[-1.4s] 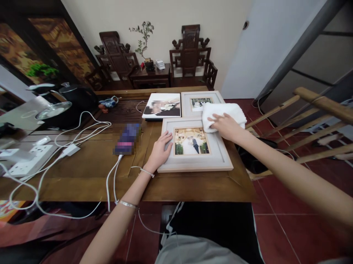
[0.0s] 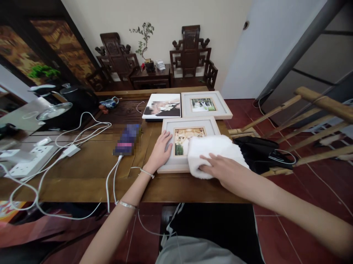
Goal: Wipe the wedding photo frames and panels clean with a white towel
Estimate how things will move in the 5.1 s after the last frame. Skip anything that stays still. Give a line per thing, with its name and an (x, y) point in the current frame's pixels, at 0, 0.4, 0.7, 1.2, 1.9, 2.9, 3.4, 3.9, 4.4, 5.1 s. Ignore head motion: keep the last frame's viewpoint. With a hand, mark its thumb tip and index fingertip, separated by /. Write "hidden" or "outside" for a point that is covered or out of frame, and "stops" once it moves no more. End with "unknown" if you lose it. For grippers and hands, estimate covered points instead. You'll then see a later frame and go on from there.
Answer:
white towel: (215, 155) (209, 135) (205, 123) (212, 164) (206, 129) (201, 121) (207, 157) (196, 119) (198, 155) (187, 124)
left hand: (171, 144)/(174, 135) (172, 144)/(174, 135) (172, 144)/(174, 136) (172, 144)/(174, 136) (172, 144)/(174, 136) (172, 143)/(174, 136) (171, 143)/(174, 136) (170, 143)/(174, 136) (172, 141)/(174, 135) (168, 138)/(168, 127)
right hand: (220, 171)/(198, 168) (215, 148)/(194, 142) (205, 134)/(192, 131) (222, 184)/(194, 178) (206, 141)/(192, 139) (200, 134)/(188, 130) (209, 173)/(190, 171) (193, 132)/(183, 132) (200, 168)/(182, 171) (174, 136)/(171, 134)

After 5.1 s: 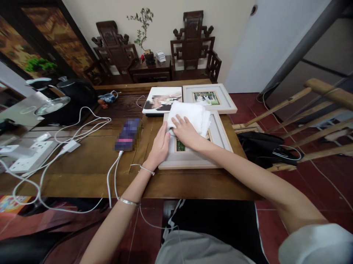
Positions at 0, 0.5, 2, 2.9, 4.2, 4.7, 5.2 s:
white towel: (189, 119) (205, 148) (228, 118) (224, 110) (212, 123) (213, 147) (206, 119)
left hand: (169, 133)/(169, 121) (172, 134)/(175, 129) (174, 139)/(175, 131) (170, 138)/(176, 131) stops
right hand: (176, 131)/(173, 129) (198, 164)/(189, 164) (228, 130)/(213, 125) (219, 118)/(209, 118) (207, 134)/(197, 132) (216, 162)/(195, 157) (204, 134)/(190, 129)

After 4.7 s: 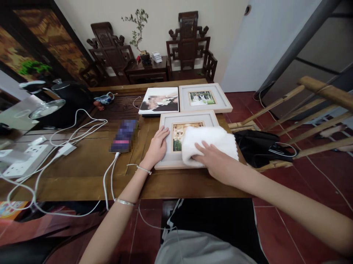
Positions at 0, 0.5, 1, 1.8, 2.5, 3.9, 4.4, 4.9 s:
white towel: (208, 146) (202, 119) (200, 151) (197, 144) (182, 121) (230, 153) (227, 124) (203, 122)
left hand: (165, 139)/(172, 132) (165, 139)/(172, 132) (165, 139)/(172, 132) (168, 137)/(172, 131) (168, 136)/(164, 119) (165, 139)/(172, 132) stops
right hand: (212, 161)/(191, 156) (200, 133)/(187, 129) (204, 166)/(183, 166) (196, 160)/(180, 159) (169, 133)/(164, 128) (218, 170)/(210, 172) (227, 136)/(212, 134) (201, 134)/(191, 134)

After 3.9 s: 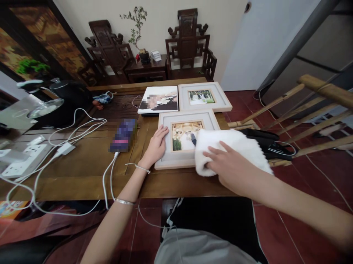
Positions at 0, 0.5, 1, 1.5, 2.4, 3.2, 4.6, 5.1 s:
white towel: (229, 152) (226, 122) (202, 121) (205, 145) (209, 156) (208, 139) (203, 152) (192, 116)
right hand: (217, 169)/(210, 171) (227, 135)/(211, 133) (200, 133)/(190, 133) (210, 160)/(189, 155) (212, 174)/(190, 168) (208, 154)/(191, 151) (210, 167)/(187, 170) (190, 130)/(177, 127)

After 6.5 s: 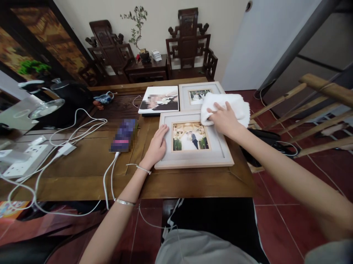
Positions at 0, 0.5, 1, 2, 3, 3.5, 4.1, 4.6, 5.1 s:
white towel: (225, 110) (239, 149) (210, 104) (205, 128) (203, 143) (201, 117) (196, 150) (185, 122) (228, 141)
left hand: (164, 139)/(170, 128) (164, 140)/(171, 128) (164, 140)/(171, 128) (164, 139)/(172, 130) (165, 139)/(172, 130) (165, 140)/(172, 130) (166, 139)/(172, 130) (166, 133)/(165, 120) (171, 139)/(172, 129)
right hand: (217, 118)/(208, 117) (239, 165)/(221, 168) (216, 119)/(199, 113) (211, 143)/(192, 137) (208, 159)/(186, 157) (201, 131)/(186, 129) (202, 166)/(179, 164) (179, 136)/(168, 135) (222, 156)/(208, 159)

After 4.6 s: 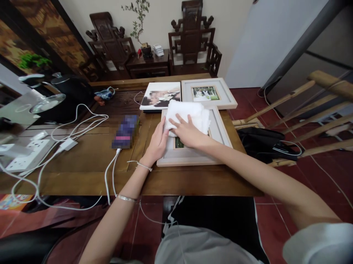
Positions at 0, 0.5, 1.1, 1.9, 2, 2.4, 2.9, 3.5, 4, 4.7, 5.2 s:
white towel: (187, 119) (231, 139) (200, 142) (208, 103) (207, 108) (217, 144) (206, 120) (207, 144) (188, 128) (187, 145) (204, 119)
left hand: (167, 130)/(167, 116) (173, 136)/(174, 126) (171, 136)/(172, 125) (171, 136)/(172, 125) (171, 136)/(172, 125) (172, 137)/(172, 125) (172, 136)/(173, 125) (172, 136)/(173, 126) (166, 129)/(169, 118) (161, 130)/(166, 116) (172, 136)/(177, 131)
right hand: (181, 133)/(170, 132) (224, 154)/(210, 157) (191, 157)/(185, 159) (213, 117)/(195, 111) (208, 119)/(192, 113) (217, 159)/(198, 156) (208, 134)/(190, 129) (208, 162)/(187, 158) (183, 143)/(173, 142) (182, 162)/(172, 161) (197, 131)/(185, 129)

